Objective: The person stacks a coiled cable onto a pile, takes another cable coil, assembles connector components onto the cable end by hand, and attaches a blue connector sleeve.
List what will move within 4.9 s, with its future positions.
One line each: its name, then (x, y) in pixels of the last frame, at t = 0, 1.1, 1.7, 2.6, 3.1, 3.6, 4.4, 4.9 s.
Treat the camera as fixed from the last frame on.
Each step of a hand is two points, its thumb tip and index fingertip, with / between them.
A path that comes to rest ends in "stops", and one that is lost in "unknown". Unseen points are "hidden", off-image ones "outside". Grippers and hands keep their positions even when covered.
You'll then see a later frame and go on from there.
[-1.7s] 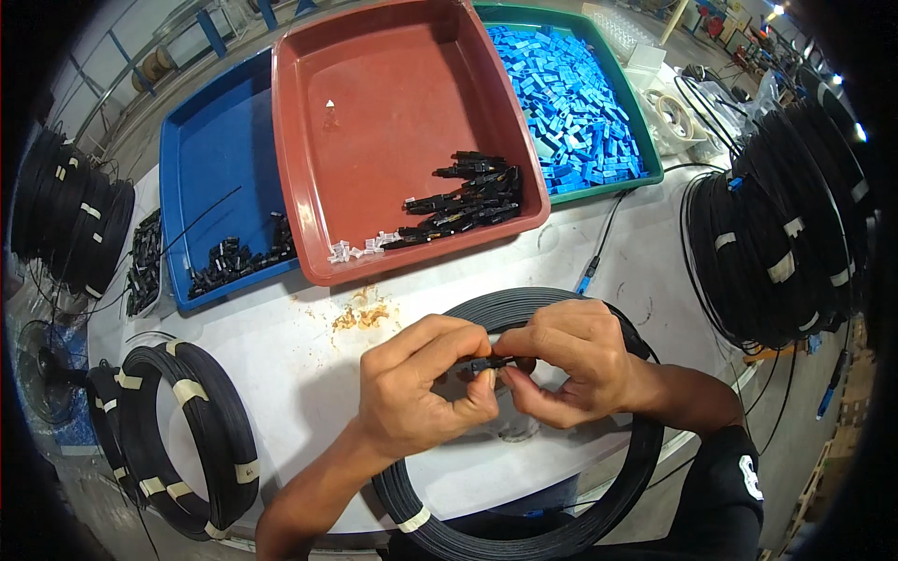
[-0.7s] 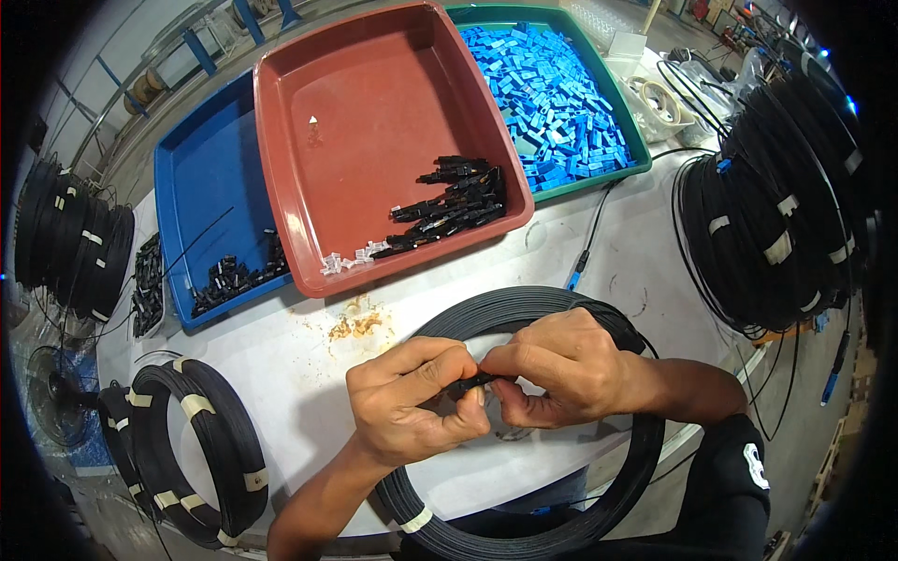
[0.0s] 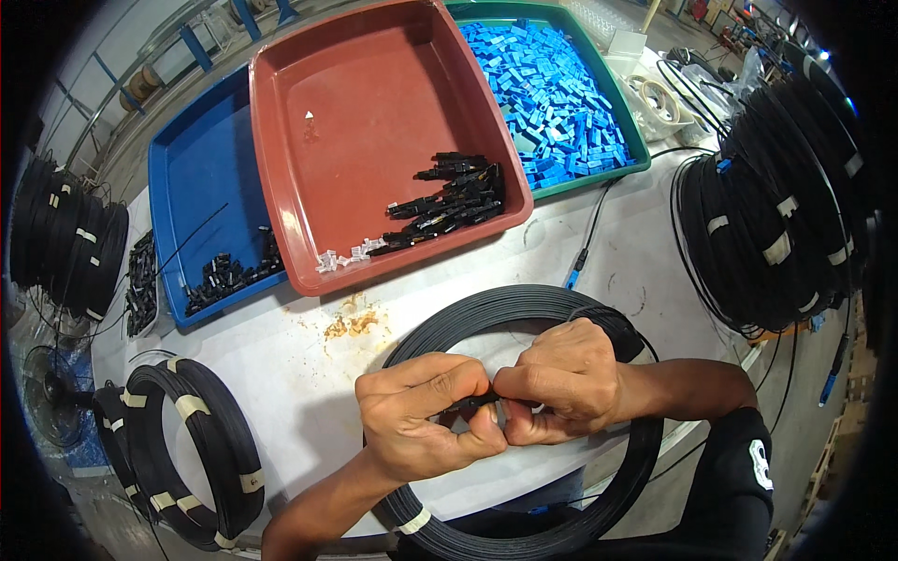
black cable connector: (474, 401) (445, 364) (458, 366) (471, 374) (442, 366) (449, 377) (455, 359) (468, 377)
left hand: (489, 405)/(482, 383) (457, 374)/(454, 348) (467, 376)/(455, 349) (474, 385)/(465, 357) (461, 374)/(451, 363) (468, 387)/(466, 366) (415, 362)/(431, 349) (423, 397)/(448, 369)
right hand: (505, 401)/(501, 386) (505, 362)/(501, 341) (498, 363)/(500, 346) (501, 368)/(499, 355) (491, 365)/(486, 345) (505, 377)/(485, 356) (487, 364)/(484, 341) (503, 376)/(492, 360)

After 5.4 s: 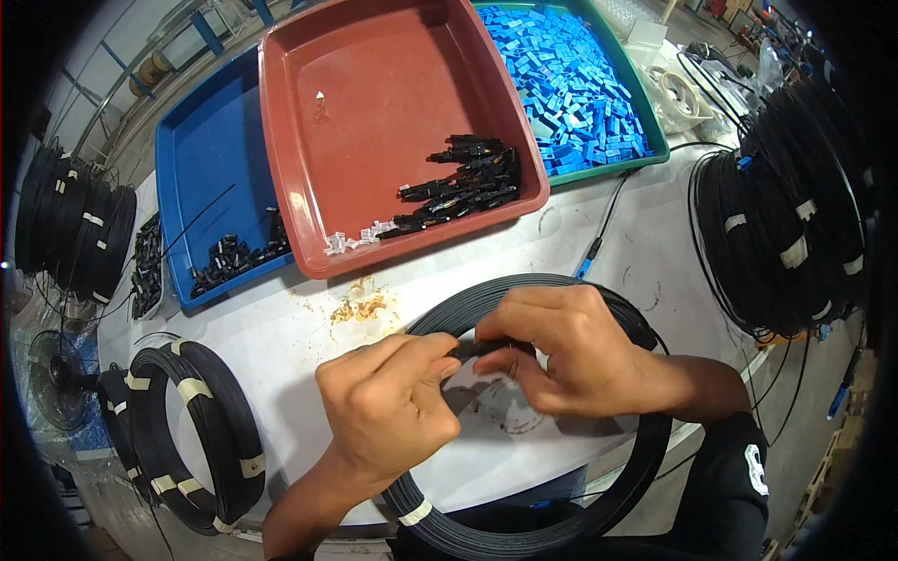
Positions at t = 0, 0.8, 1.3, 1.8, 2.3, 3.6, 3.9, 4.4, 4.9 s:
black cable connector: (463, 351) (444, 347) (454, 361) (453, 346) (439, 359) (476, 368) (453, 337) (464, 369) (460, 343)
left hand: (433, 365)/(446, 341) (461, 348)/(448, 339) (469, 365)/(451, 364) (473, 348)/(451, 348) (471, 363)/(448, 357) (479, 376)/(471, 360) (456, 338)/(447, 343) (479, 375)/(463, 368) (463, 351)/(447, 352)
right hand: (496, 357)/(493, 339) (492, 343)/(486, 318) (495, 356)/(491, 339) (497, 341)/(494, 322) (484, 355)/(499, 351) (498, 360)/(510, 358) (495, 346)/(496, 325) (507, 365)/(498, 353) (505, 341)/(504, 329)

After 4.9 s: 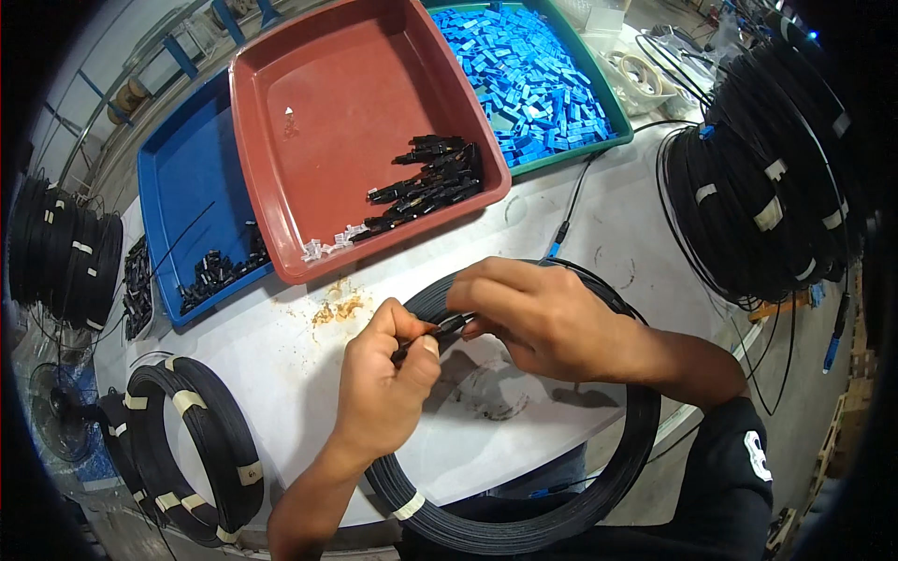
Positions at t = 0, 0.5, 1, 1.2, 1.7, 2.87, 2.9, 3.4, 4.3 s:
black cable connector: (432, 334) (434, 357) (470, 343) (457, 334) (429, 270) (421, 275) (425, 275) (444, 264) hidden
coiled black cable with tape: (508, 405) (509, 410) (511, 415) (510, 415) (512, 412) (510, 407) (511, 406) (510, 424) (500, 437)
left hand: (436, 341)/(421, 344) (450, 355)/(431, 349) (444, 351)/(442, 354) (439, 330)/(428, 346) (408, 267)/(422, 250) (400, 283)/(413, 265) (399, 284)/(414, 263) (416, 255)/(420, 257) (454, 250)/(450, 232)
right hand: (475, 328)/(473, 316) (476, 348)/(466, 337) (505, 337)/(483, 335) (475, 331)/(473, 338) (437, 282)/(460, 321) (424, 279)/(453, 306) (424, 279)/(452, 306) (463, 260)/(460, 272) (478, 266)/(480, 286)

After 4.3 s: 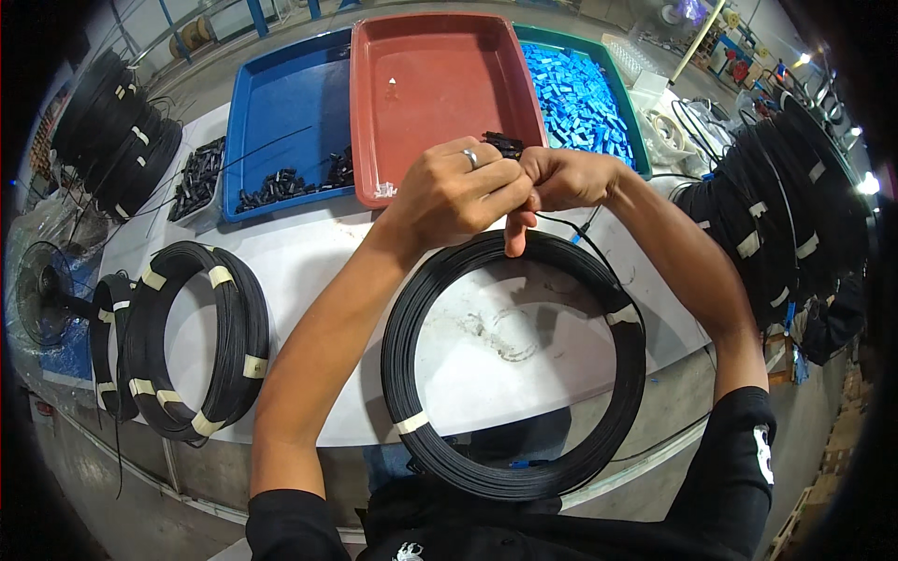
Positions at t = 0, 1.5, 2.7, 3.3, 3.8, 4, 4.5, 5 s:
black cable connector: hidden (483, 220) (485, 223) (488, 218) (489, 209) (489, 216) (478, 232) (479, 241)
coiled black cable with tape: (514, 365) (515, 365) (515, 368) (519, 360) (519, 359) (520, 358) (528, 341) (530, 316)
left hand: (515, 200)/(519, 183) (462, 216)/(470, 217) (469, 207)/(471, 213) (469, 200)/(482, 202) (482, 206)/(485, 202) (489, 211)/(490, 200) (490, 242)/(488, 220) (485, 256)/(486, 234)
right hand: (529, 216)/(525, 234) (503, 214)/(497, 206) (499, 222)/(491, 223) (499, 227)/(482, 232) (507, 223)/(499, 201) (509, 224)/(505, 211) (517, 242)/(506, 226) (521, 251)/(513, 231)

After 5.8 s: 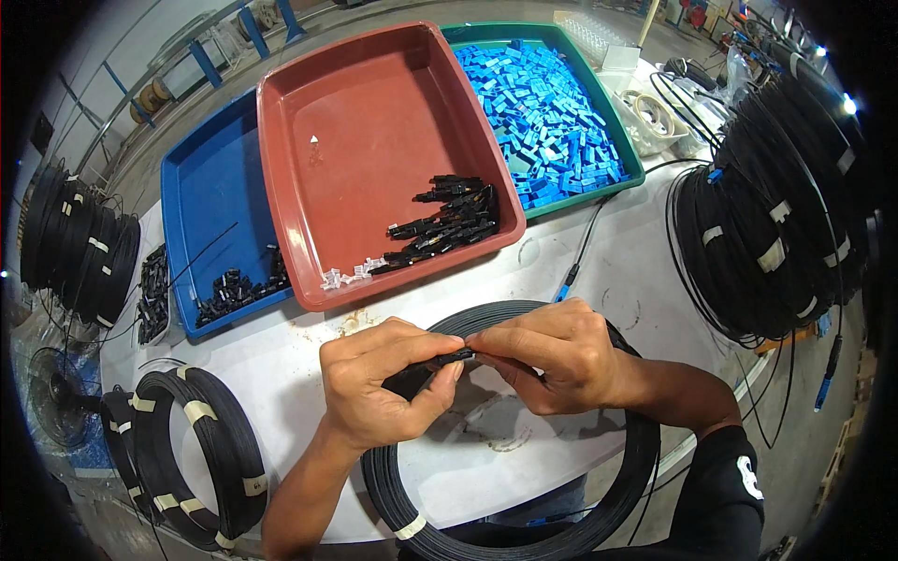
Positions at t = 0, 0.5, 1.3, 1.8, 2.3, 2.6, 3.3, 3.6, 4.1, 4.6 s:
black cable connector: (443, 359) (449, 363) (458, 368) (462, 382) (446, 366) (450, 378) (457, 380) (446, 375) (455, 357) (468, 366)
left hand: (451, 369)/(457, 341) (454, 372)/(456, 344) (462, 377)/(461, 350) (470, 390)/(470, 355) (445, 377)/(445, 352) (454, 383)/(456, 361) (463, 384)/(471, 358) (468, 381)/(467, 353) (439, 363)/(439, 347) (436, 380)/(454, 364)
right hand: (496, 357)/(481, 339) (486, 364)/(478, 345) (487, 371)/(481, 346) (496, 378)/(485, 362) (508, 367)/(471, 328) (506, 361)/(496, 350) (502, 383)/(504, 374) (518, 364)/(501, 357) (498, 359)/(497, 359) (495, 370)/(503, 369)

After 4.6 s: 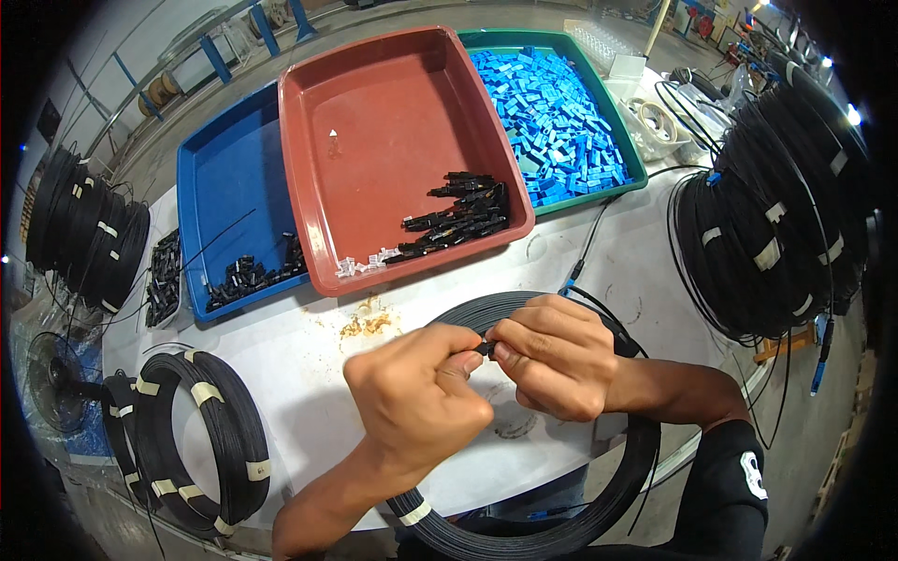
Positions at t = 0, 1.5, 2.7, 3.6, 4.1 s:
black cable connector: (480, 348) (454, 316) (438, 314) (444, 311) (472, 321)
coiled black cable with tape: (516, 425) (518, 429) (517, 438) (504, 432) (489, 433)
left hand: (449, 362)/(467, 346) (457, 322)/(455, 308) (450, 315)/(446, 299) (452, 310)/(459, 297) (467, 325)/(469, 301)
right hand: (505, 352)/(514, 350) (500, 309)/(490, 296) (482, 307)/(477, 296) (482, 301)/(481, 297) (475, 292)/(491, 311)

